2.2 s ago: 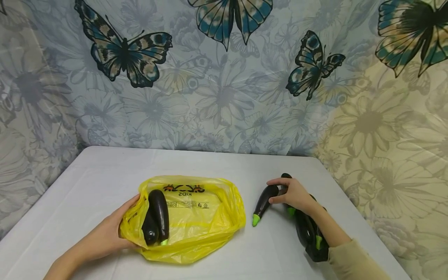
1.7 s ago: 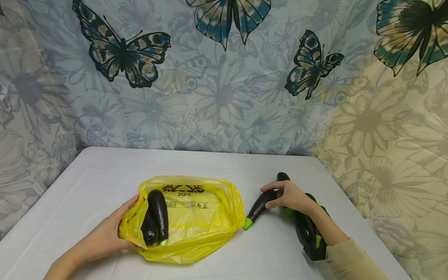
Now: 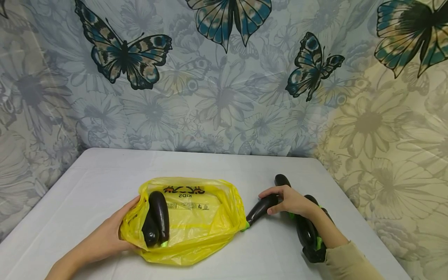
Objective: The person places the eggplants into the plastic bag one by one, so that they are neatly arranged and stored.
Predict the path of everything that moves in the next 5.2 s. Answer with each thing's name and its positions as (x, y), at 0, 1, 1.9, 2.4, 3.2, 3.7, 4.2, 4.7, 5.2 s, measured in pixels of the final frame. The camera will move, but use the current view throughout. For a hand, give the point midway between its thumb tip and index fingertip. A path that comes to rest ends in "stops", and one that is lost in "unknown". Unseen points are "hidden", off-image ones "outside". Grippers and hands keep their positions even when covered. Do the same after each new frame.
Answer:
dark purple eggplant with green stem: (261, 208) (263, 203) (280, 200) (274, 189) (258, 199) (257, 199) (256, 200) (253, 202) (247, 203)
right hand: (270, 206) (274, 203) (293, 201) (287, 195) (271, 203) (269, 204) (268, 204) (265, 206) (259, 208)

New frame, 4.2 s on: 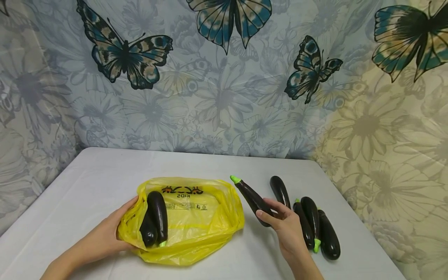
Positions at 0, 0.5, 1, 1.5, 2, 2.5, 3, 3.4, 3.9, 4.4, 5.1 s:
dark purple eggplant with green stem: (254, 201) (252, 203) (246, 204) (239, 207) (223, 207) (208, 204) (203, 208) (200, 211) (189, 211) (182, 216) (176, 223)
right hand: (266, 205) (263, 207) (257, 208) (250, 210) (235, 208) (220, 203) (216, 207) (212, 212) (200, 211) (193, 217) (184, 225)

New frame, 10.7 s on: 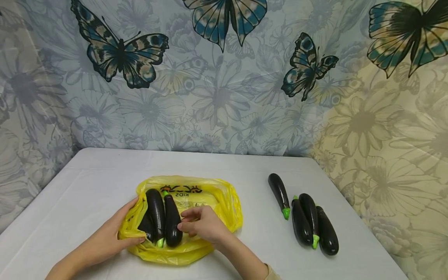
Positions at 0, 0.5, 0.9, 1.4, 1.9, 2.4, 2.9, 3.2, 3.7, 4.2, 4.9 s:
right hand: (184, 223) (189, 214) (195, 207) (248, 188) (294, 172) (295, 177) (290, 180) (290, 179) (287, 178) (284, 180) (282, 180)

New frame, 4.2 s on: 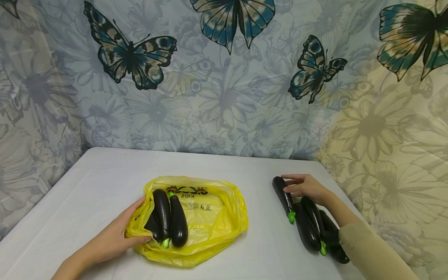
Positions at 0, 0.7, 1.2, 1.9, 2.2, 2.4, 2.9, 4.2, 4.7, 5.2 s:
dark purple eggplant with green stem: (283, 198) (282, 197) (284, 194) (285, 189) (285, 189) (285, 191) (281, 190) (262, 193) (250, 199) (233, 204)
right hand: (290, 184) (288, 183) (292, 179) (294, 175) (294, 175) (294, 176) (291, 176) (273, 178) (261, 183) (244, 187)

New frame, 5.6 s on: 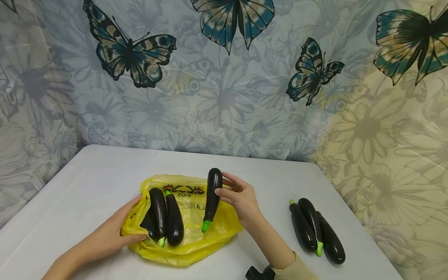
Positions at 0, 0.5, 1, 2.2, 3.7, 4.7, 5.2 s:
dark purple eggplant with green stem: (213, 198) (193, 210) (187, 217) (188, 220) (184, 220) stops
right hand: (225, 183) (203, 193) (195, 200) (195, 208) stops

